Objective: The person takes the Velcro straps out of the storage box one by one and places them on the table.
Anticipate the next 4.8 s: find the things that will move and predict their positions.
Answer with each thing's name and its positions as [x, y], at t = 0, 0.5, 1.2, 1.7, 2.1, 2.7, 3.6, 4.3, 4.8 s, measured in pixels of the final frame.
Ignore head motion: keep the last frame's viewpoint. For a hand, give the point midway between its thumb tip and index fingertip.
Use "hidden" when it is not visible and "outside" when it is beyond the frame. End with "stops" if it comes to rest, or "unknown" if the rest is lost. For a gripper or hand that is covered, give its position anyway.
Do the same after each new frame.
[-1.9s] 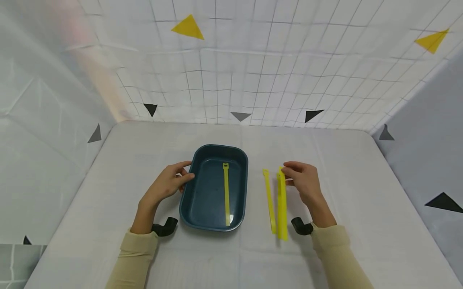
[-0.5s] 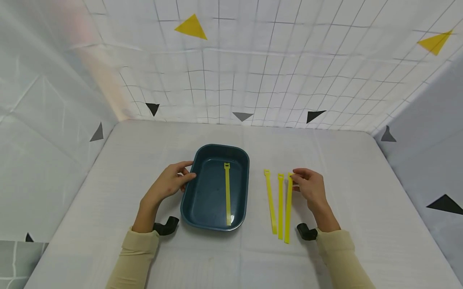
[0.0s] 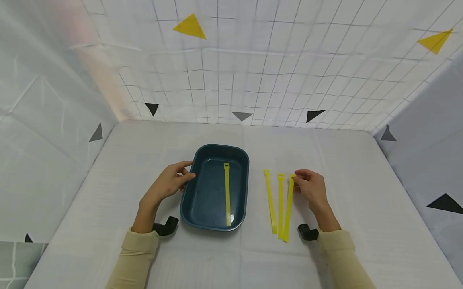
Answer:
right hand: [300, 174] [301, 175] [305, 171] [299, 169] [294, 167] [284, 163] [266, 156] [254, 154] [246, 157]

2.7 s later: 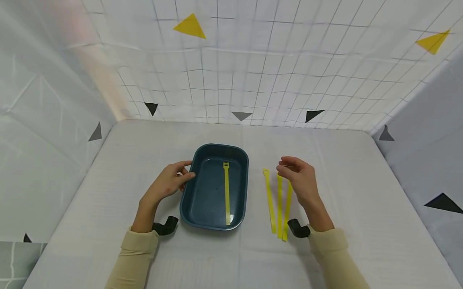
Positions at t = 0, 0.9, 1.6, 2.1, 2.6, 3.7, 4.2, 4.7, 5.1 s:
right hand: [284, 162] [266, 156] [254, 153] [246, 156] [238, 158] [233, 154] [226, 153] [225, 155] [225, 157]

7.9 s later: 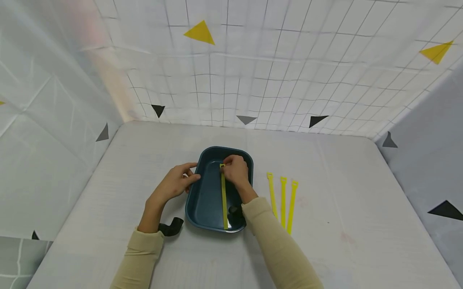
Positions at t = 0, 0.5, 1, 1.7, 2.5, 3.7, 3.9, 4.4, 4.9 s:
yellow Velcro strap: [224, 197] [221, 195] [222, 191] [229, 185] [235, 184] [259, 185] [262, 186] [269, 188] [275, 192]
right hand: [227, 165] [226, 166] [227, 162] [234, 154] [241, 152] [263, 153] [266, 154] [273, 156] [279, 159]

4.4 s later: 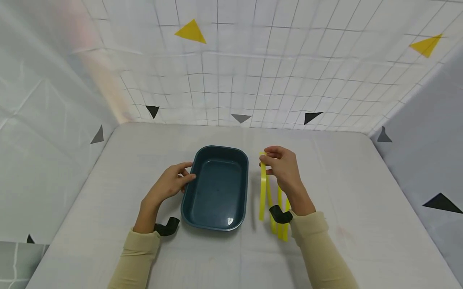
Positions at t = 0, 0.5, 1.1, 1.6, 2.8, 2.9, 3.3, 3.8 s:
yellow Velcro strap: [263, 185] [269, 188] [279, 193] [284, 197] [299, 208] [301, 209] [302, 211] [300, 214]
right hand: [267, 154] [273, 156] [282, 160] [287, 164] [303, 175] [304, 176] [305, 178] [306, 180]

